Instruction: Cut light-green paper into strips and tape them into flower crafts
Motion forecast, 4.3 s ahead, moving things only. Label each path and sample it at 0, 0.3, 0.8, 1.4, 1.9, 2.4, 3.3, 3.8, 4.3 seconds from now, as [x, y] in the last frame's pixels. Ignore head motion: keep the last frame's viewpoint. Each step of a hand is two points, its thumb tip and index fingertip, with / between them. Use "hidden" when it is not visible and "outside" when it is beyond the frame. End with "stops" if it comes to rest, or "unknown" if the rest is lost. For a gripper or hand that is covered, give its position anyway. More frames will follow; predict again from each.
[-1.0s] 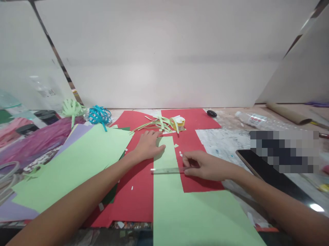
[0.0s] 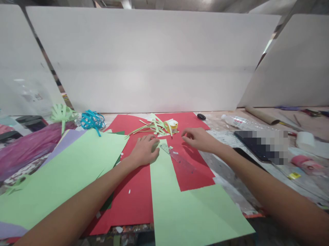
right hand: [185, 138]/[184, 140] [249, 135]/[249, 133] [264, 141]/[269, 146] [256, 140]/[262, 142] [259, 139]/[261, 139] [261, 140]/[261, 140] [263, 143]/[261, 141] [264, 144]/[260, 141] [260, 144]/[258, 140]

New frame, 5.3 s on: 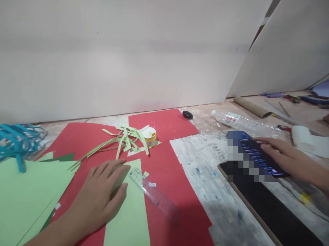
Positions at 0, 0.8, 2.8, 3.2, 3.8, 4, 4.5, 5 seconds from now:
clear plastic ruler: [154, 195] [154, 195] [154, 195] [154, 195] [154, 195] [160, 201] [158, 204] [163, 202]
dark blue smartphone: [257, 154] [257, 154] hidden hidden [305, 147] stops
light-green cut paper sheet: [129, 215] [129, 215] [129, 215] [129, 215] [129, 215] [129, 215] [129, 215] outside
bunch of thin green paper strips: [125, 138] [125, 138] [125, 138] [125, 140] [127, 143] [120, 146] stops
left hand: [123, 182]/[130, 168] [124, 183]/[131, 169] [124, 183]/[131, 168] [127, 158]/[133, 145] [130, 147]/[136, 138] [134, 184]/[137, 169] [146, 216]/[136, 173] outside/[137, 187]
right hand: [262, 146]/[254, 141] [269, 147]/[252, 151] unknown

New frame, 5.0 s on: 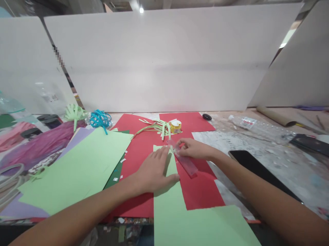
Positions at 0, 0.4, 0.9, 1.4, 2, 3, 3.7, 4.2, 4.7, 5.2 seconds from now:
clear plastic ruler: [184, 160] [169, 167] [171, 167] [170, 168] [169, 168] [168, 168] [168, 163] [146, 158] stops
light-green cut paper sheet: [188, 226] [190, 228] [174, 207] [172, 208] [172, 208] [172, 208] [172, 208] [190, 231] [172, 234] [138, 203]
left hand: [178, 175]/[170, 147] [173, 170]/[168, 148] [173, 171]/[169, 148] unknown
right hand: [176, 154]/[176, 150] [174, 157]/[170, 155] [174, 149]/[172, 152] [173, 148]/[171, 148] [174, 149]/[169, 149] [174, 129]/[169, 124] [176, 136]/[174, 136] [210, 238]/[206, 212] [188, 219]/[190, 224] [162, 178]/[155, 145]

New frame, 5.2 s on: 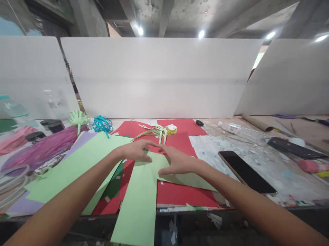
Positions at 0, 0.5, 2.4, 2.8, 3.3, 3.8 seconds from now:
light-green cut paper sheet: [141, 191] [155, 170] [147, 166] [159, 152] [152, 154] [153, 157]
left hand: [151, 159]/[157, 145] [124, 163]/[124, 150] unknown
right hand: [161, 172]/[155, 145] [175, 154]/[174, 156] [171, 154]/[169, 154] [173, 130]/[171, 118] [167, 152]/[161, 132] [167, 142]/[160, 140]

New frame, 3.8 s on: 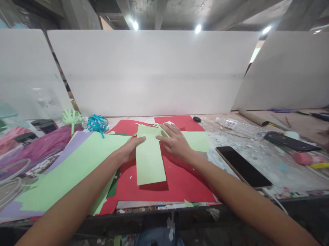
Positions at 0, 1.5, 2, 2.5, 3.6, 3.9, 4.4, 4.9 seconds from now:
clear plastic ruler: [142, 154] [142, 154] [142, 147] [142, 141] [154, 169] [157, 171] [161, 170] [162, 169]
light-green cut paper sheet: [150, 155] [152, 168] [156, 144] [152, 172] [152, 177] [154, 178] stops
right hand: [164, 140]/[157, 138] [168, 150]/[162, 153] [172, 133]/[166, 132] [170, 156]/[163, 158] [170, 157]/[163, 161] [176, 155]/[174, 158] [180, 154]/[179, 158] [181, 154]/[177, 158]

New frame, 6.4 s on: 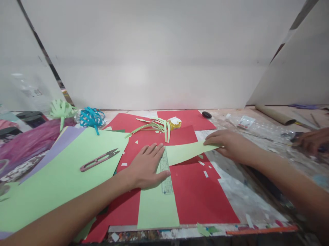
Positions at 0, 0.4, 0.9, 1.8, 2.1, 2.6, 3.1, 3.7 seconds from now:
clear plastic ruler: [166, 171] [166, 171] [165, 171] [166, 173] [166, 176] [182, 179] stops
light-green cut paper sheet: [157, 191] [157, 191] [157, 192] [157, 189] [159, 188] [161, 183] [164, 174] [158, 180]
wide light-green paper strip: [191, 151] [189, 151] [181, 129] [218, 151] [242, 165] [242, 165] [249, 162] [172, 154]
right hand: [216, 147]/[204, 148] [213, 137]/[208, 140] [189, 116]/[190, 117] [226, 170]/[217, 161] [163, 173]/[161, 156] [192, 154]/[188, 144] [243, 161]/[242, 155] [174, 162]/[172, 156]

